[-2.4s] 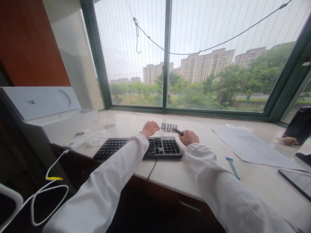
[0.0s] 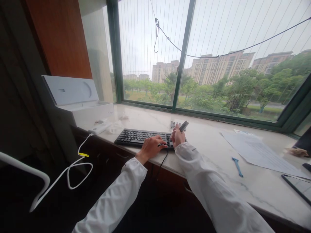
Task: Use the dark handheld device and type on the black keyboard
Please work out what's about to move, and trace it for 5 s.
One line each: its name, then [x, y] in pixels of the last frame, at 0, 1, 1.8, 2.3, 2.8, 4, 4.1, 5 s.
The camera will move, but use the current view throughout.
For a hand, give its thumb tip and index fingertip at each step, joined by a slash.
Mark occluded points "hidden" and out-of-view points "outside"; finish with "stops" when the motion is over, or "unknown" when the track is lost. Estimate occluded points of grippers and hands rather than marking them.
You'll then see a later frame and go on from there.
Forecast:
dark handheld keycap puller: [183, 127] [177, 129] [180, 130] [182, 130] [178, 129] [175, 132] [177, 132] [191, 131]
right hand: [177, 123]/[175, 130] [171, 125]/[170, 132] unknown

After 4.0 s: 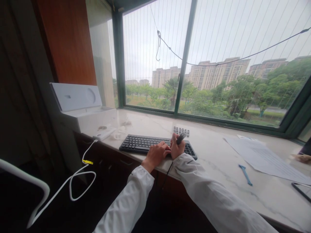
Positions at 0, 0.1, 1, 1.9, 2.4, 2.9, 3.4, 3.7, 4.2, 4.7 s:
dark handheld keycap puller: [180, 138] [182, 138] [195, 137] [194, 138] [192, 138] stops
left hand: [170, 152]/[168, 150] [170, 151]/[168, 149] [169, 150]/[169, 147] [170, 134]/[169, 133] [173, 132]/[172, 131] [172, 132]/[172, 131] [171, 130]/[171, 130] [176, 128]/[171, 129] [178, 130]/[171, 128] [178, 131]/[171, 128]

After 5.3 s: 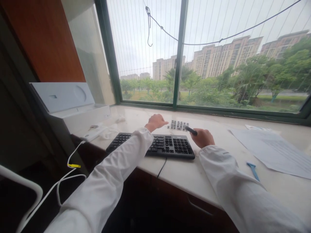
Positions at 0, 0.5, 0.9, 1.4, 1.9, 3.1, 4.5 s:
dark handheld keycap puller: [191, 131] [199, 121] [179, 120] [174, 120] [168, 119] [172, 130] [171, 131]
left hand: [169, 123]/[164, 124] [157, 134]/[157, 136] [161, 135]/[161, 136] [161, 135]/[161, 136] [160, 135]/[161, 135] [160, 132]/[160, 130] [164, 134]/[164, 133]
right hand: [192, 132]/[192, 137] [191, 121]/[190, 127] [172, 118]/[172, 123] [168, 120]/[168, 124] [162, 118]/[162, 125] [168, 131]/[170, 133] [167, 133]/[168, 132]

